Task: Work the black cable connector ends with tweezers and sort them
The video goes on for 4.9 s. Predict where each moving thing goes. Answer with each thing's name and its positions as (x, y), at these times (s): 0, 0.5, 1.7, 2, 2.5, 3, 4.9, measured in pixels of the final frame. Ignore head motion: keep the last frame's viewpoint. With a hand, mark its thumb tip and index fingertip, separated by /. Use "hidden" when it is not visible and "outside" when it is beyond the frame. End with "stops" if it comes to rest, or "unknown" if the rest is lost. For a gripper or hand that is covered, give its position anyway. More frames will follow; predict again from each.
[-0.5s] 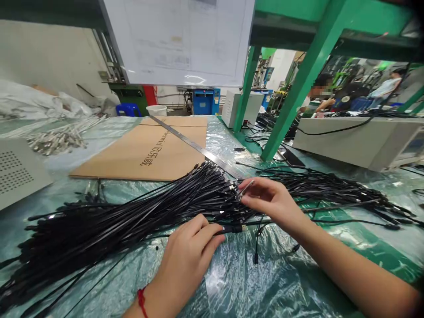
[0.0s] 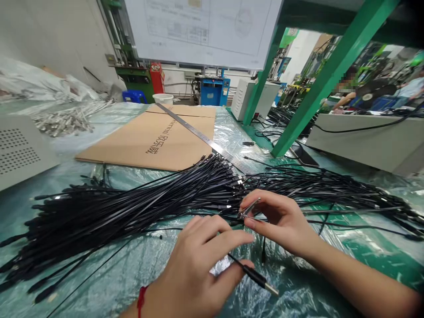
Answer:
small metal tweezers: (250, 208) (248, 207) (252, 250) (252, 249) (246, 211) (253, 245) hidden
black USB cable: (257, 277) (243, 249) (234, 234) (234, 235) (237, 227) (235, 232) hidden
left hand: (244, 257)/(254, 242) (235, 246)/(251, 241) (225, 237)/(229, 250) (226, 239)/(227, 253) (229, 238)/(237, 230) (228, 235)/(231, 239) unknown
right hand: (246, 222)/(244, 211) (242, 221)/(240, 210) (245, 243)/(235, 236) (245, 245)/(236, 242) (239, 223)/(238, 211) (248, 241)/(240, 235) unknown

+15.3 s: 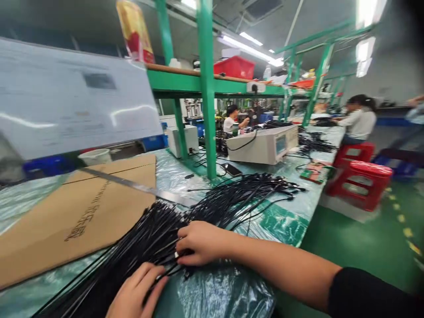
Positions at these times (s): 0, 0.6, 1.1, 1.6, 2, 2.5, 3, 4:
small metal tweezers: hidden hidden hidden (177, 242) (176, 241) (175, 239) (166, 259) (168, 271)
black USB cable: hidden (163, 260) (160, 265) (156, 263) (163, 269) (146, 273) (159, 269) (157, 274)
left hand: (161, 280)/(164, 269) (153, 274)/(158, 279) (146, 270)/(146, 282) (136, 270)/(139, 276) (158, 278)/(167, 261) (148, 277)/(152, 271) (154, 279)/(158, 270) (152, 281)/(157, 275)
right hand: (178, 260)/(182, 251) (185, 260)/(181, 252) (175, 248)/(178, 257) (166, 259)/(171, 266) (164, 278)/(171, 283) (176, 248)/(167, 234) (169, 268)/(156, 242) (171, 277)/(157, 266)

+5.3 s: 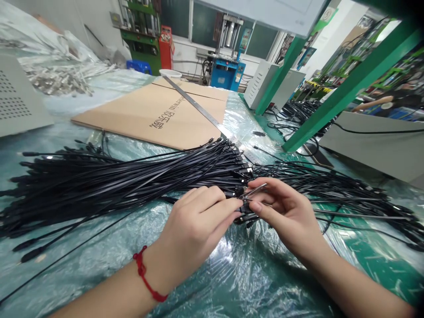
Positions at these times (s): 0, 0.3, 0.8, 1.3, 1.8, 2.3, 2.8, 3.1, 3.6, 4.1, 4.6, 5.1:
small metal tweezers: (254, 193) (264, 227) (260, 225) (260, 224) (265, 222) (262, 230) (260, 207) (264, 206) (269, 205) (297, 168) outside outside
black USB cable: (244, 208) (243, 209) (240, 209) (240, 211) (243, 212) (242, 213) (245, 213) (247, 213) (249, 203) (281, 167) outside hidden
left hand: (234, 211)/(243, 204) (235, 213)/(241, 211) (235, 212)/(237, 213) (234, 212)/(236, 215) (237, 214)/(240, 214) (236, 214)/(237, 218) (243, 220)/(245, 211) (241, 218)/(247, 209) (231, 202)/(245, 201) (205, 168)/(206, 153) (228, 184)/(230, 175) (235, 200)/(237, 200)
right hand: (249, 202)/(250, 185) (254, 225)/(256, 210) (253, 223)/(251, 212) (253, 222)/(250, 215) (256, 221)/(257, 208) (256, 225)/(254, 218) (256, 210)/(260, 197) (256, 212)/(262, 198) (259, 210)/(268, 196) (286, 175)/(295, 161) outside outside

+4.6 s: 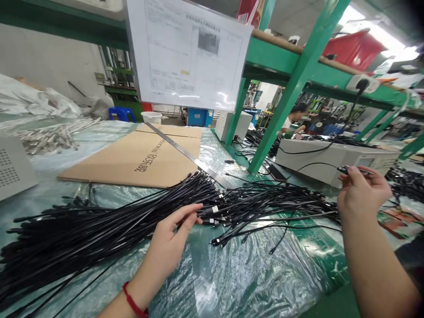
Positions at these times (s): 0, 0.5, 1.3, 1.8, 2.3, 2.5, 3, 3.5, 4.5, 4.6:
small metal tweezers: (361, 172) (341, 176) (227, 230) (226, 235) (224, 236) (225, 237) (227, 229) (225, 237) (219, 213) (221, 222)
left hand: (197, 214)/(201, 206) (205, 225)/(209, 225) (204, 232)/(210, 229) (205, 234)/(210, 234) (205, 235)/(209, 236) (206, 236)/(210, 239) (206, 236)/(209, 235) (205, 235)/(210, 236) (201, 238)/(211, 230) (203, 237)/(210, 231)
right hand: (347, 161)/(357, 174) (317, 169)/(337, 174) (224, 235)/(221, 221) (223, 240)/(218, 225) (221, 241)/(216, 229) (221, 240)/(215, 229) (223, 235)/(222, 223) (222, 242)/(218, 227) (215, 220)/(216, 213) (217, 227)/(219, 215)

